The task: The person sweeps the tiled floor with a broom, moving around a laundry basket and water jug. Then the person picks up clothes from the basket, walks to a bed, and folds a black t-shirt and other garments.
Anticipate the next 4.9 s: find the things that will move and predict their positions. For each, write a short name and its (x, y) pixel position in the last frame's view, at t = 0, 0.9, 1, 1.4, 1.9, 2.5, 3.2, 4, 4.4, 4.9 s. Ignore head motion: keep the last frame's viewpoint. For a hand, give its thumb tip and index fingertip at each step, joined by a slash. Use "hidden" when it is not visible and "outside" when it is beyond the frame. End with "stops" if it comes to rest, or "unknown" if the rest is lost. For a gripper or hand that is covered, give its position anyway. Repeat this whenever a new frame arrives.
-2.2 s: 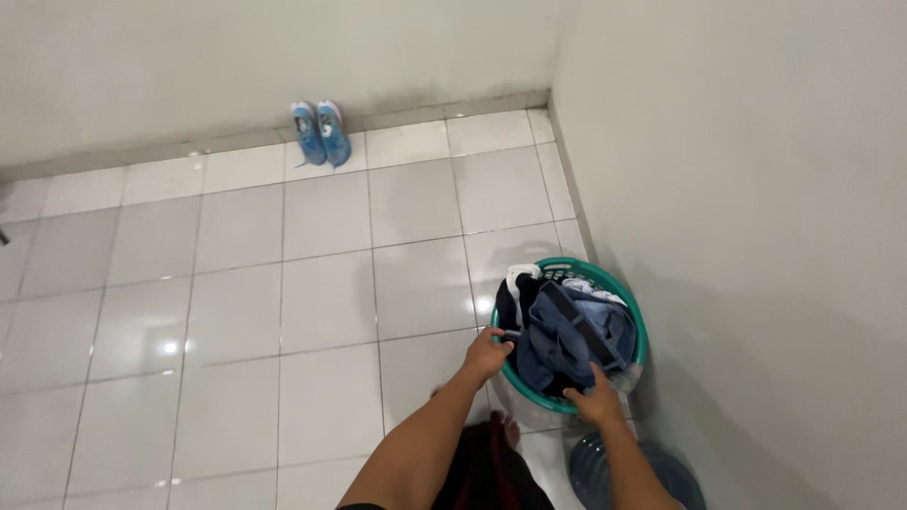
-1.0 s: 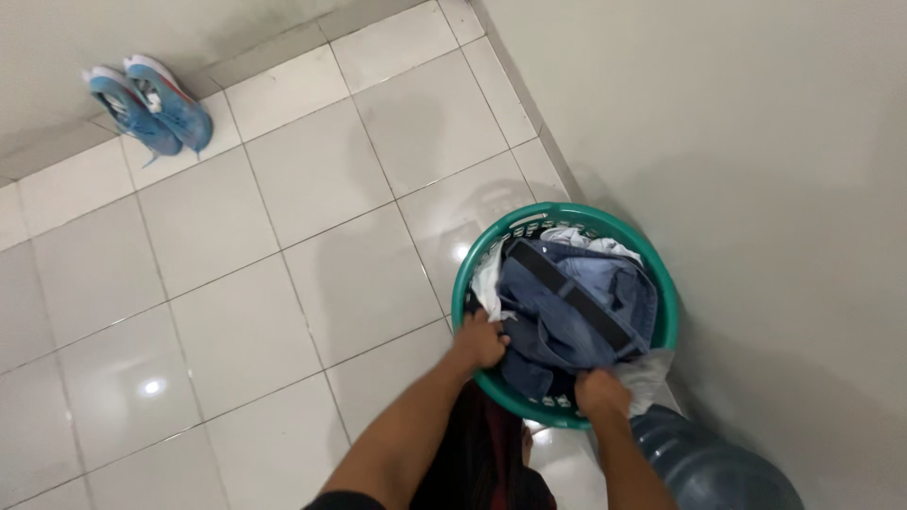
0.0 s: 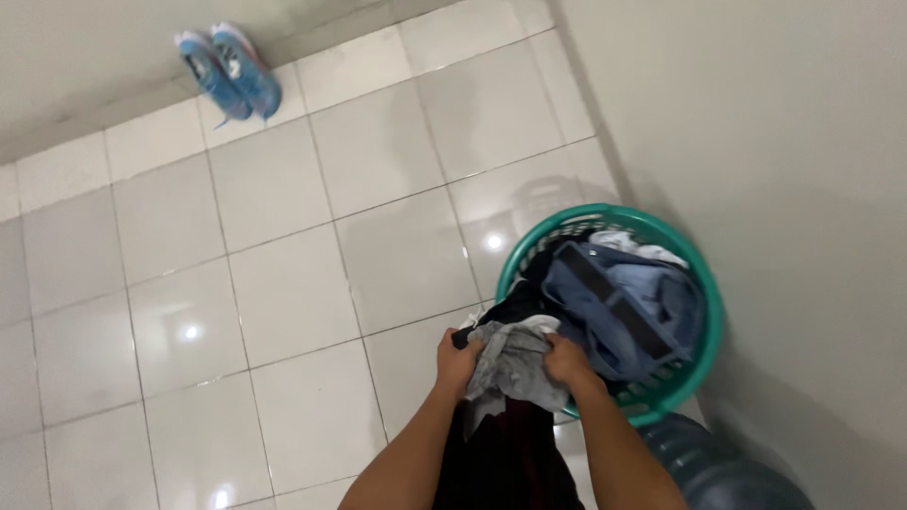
bundle of gray, black and white clothes: (510, 354) (521, 333) (521, 326) (408, 312) outside outside outside outside outside outside
left hand: (481, 343)/(472, 342) (494, 346)/(488, 326) (490, 332)/(479, 311) (334, 314)/(306, 285) outside outside unknown
right hand: (550, 347)/(548, 332) (538, 340)/(562, 310) (534, 335)/(550, 296) (422, 307)/(433, 255) outside outside unknown

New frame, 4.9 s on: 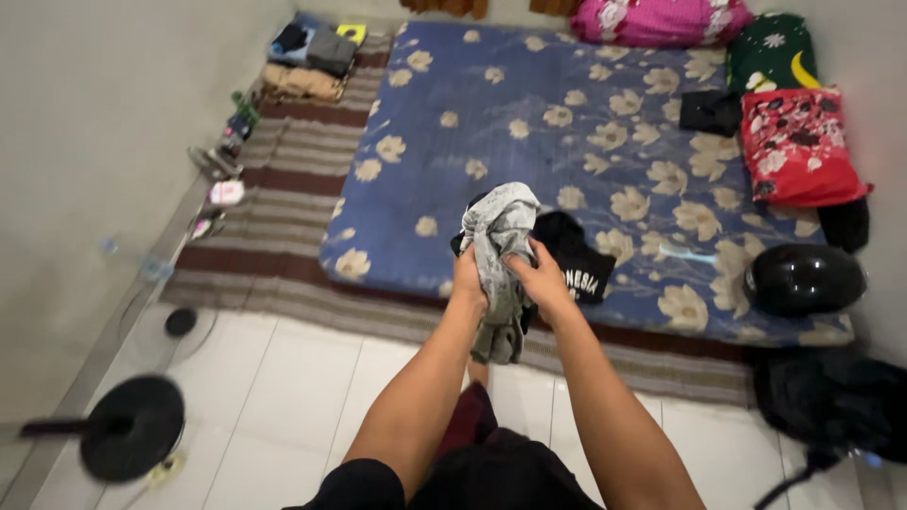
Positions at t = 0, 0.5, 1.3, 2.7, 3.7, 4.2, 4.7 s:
bundle of gray, black and white clothes: (497, 262) (512, 163) (486, 151) stops
black hoodie with white lettering: (577, 262) (577, 262) (577, 262) (545, 199) (506, 106) (463, 123) (351, 146)
left hand: (479, 238)/(492, 230) (503, 116)/(482, 116) (530, 156)/(526, 159) (539, 181)/(535, 185) (483, 101)/(472, 104) (437, 118)/(429, 122) (322, 148)/(317, 155)
right hand: (505, 258)/(519, 237) (528, 129)/(531, 131) (564, 160)/(567, 163) (559, 189)/(572, 191) (525, 112)/(554, 92) (485, 126)/(506, 100) (371, 140)/(383, 108)

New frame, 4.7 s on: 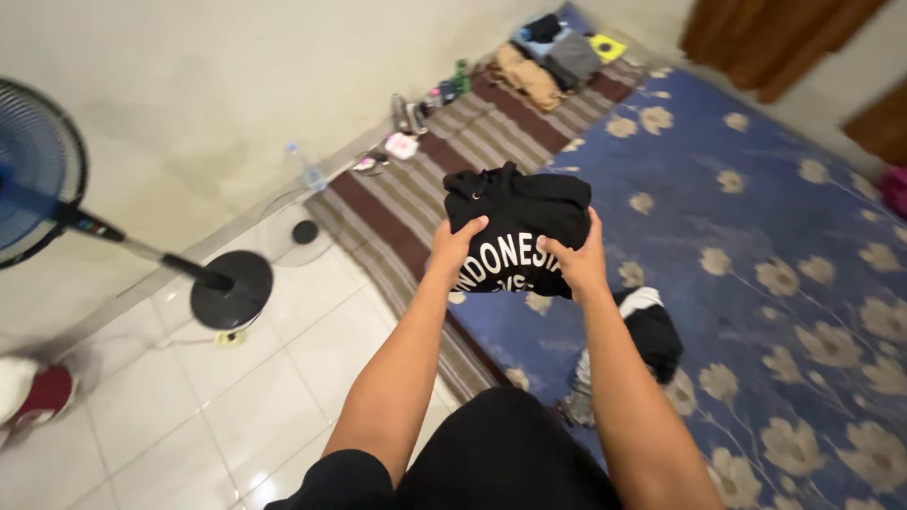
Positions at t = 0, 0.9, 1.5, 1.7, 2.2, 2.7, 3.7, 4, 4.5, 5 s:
black hoodie with white lettering: (516, 231) (347, 118) (251, 166) (205, 202) (119, 318) (41, 462) outside outside outside outside
left hand: (483, 217)/(477, 213) (319, 123)/(313, 125) (232, 175)/(218, 184) (188, 213)/(174, 227) (101, 340)/(84, 363) (21, 500)/outside outside outside outside outside
right hand: (540, 242)/(586, 205) (367, 116)/(381, 82) (266, 152)/(257, 121) (224, 182)/(207, 156) (130, 289)/(95, 262) (48, 423)/outside outside outside outside outside

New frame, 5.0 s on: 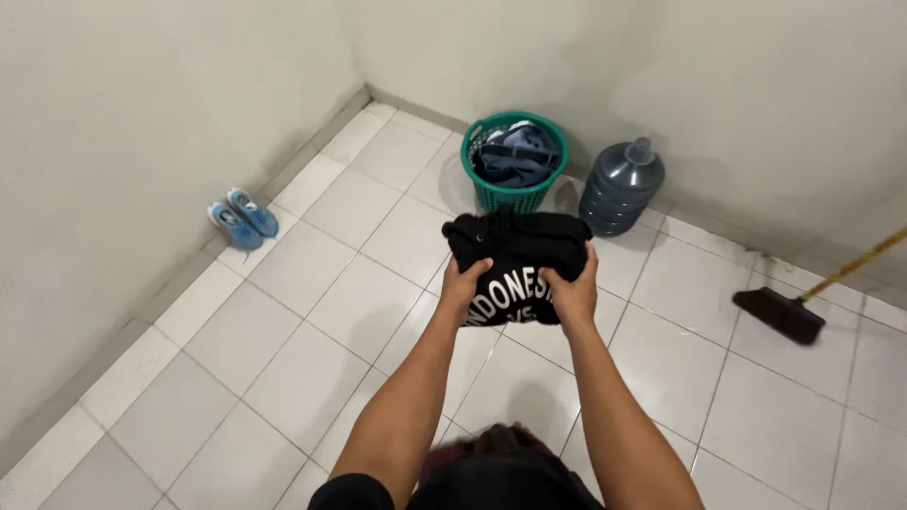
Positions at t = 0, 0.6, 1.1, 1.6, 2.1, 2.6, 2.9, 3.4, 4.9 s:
black hoodie with white lettering: (517, 266) (557, 153) (625, 71) (682, 58) (734, 38) outside outside outside outside
left hand: (489, 260)/(480, 247) (539, 146)/(530, 140) (611, 83)/(603, 69) (676, 77)/(677, 58) (731, 54)/(732, 30) outside outside outside outside
right hand: (542, 272)/(587, 240) (581, 149)/(620, 133) (611, 30)/(649, 28) (643, 48)/(658, 39) (721, 3)/outside outside outside outside unknown

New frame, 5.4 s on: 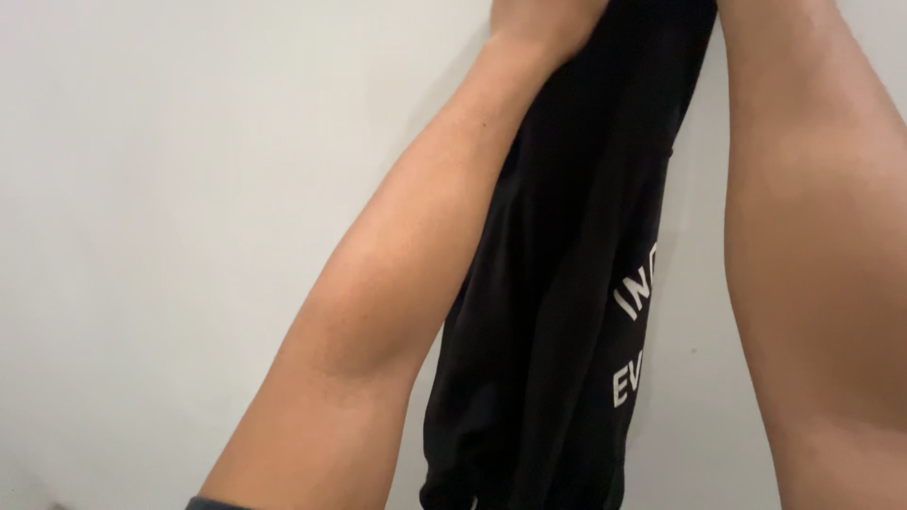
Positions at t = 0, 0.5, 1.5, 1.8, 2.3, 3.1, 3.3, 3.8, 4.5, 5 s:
black hoodie with white lettering: (581, 270) (581, 309) (508, 327) (508, 327) hidden hidden hidden hidden hidden hidden

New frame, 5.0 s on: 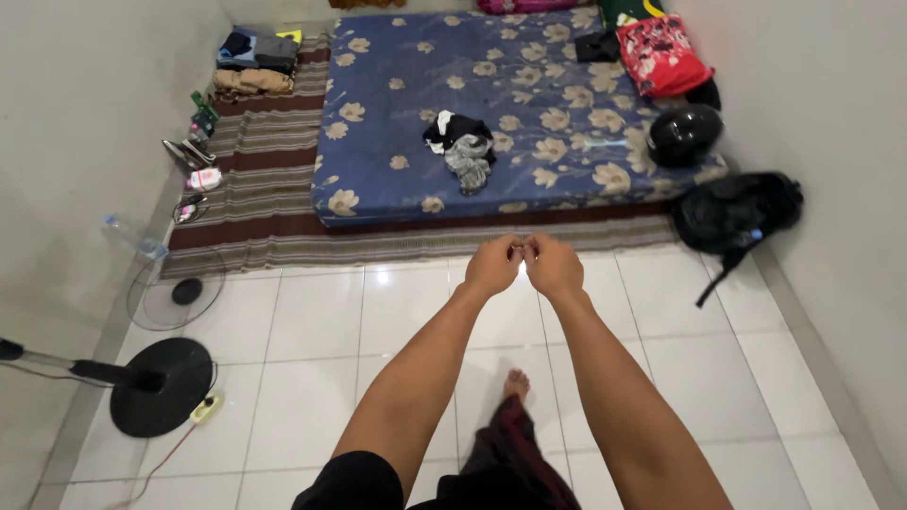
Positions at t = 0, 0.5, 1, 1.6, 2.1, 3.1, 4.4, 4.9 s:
bundle of gray, black and white clothes: (462, 147) (462, 147) (462, 147) (462, 147) (462, 147) (462, 147) (475, 94) (479, 97)
left hand: (520, 250)/(520, 247) (483, 150)/(482, 150) (454, 75)/(454, 74) (472, 149)/(470, 152) (478, 104)/(478, 109) (451, 84)/(449, 78) (461, 8)/(464, 2) (466, 37)/(462, 21)
right hand: (527, 248)/(529, 245) (486, 147)/(488, 146) (457, 70)/(458, 71) (458, 51)/(459, 53) (466, 56)/(467, 58) (453, 67)/(453, 65) (461, 25)/(470, 16) (475, 12)/(469, 14)

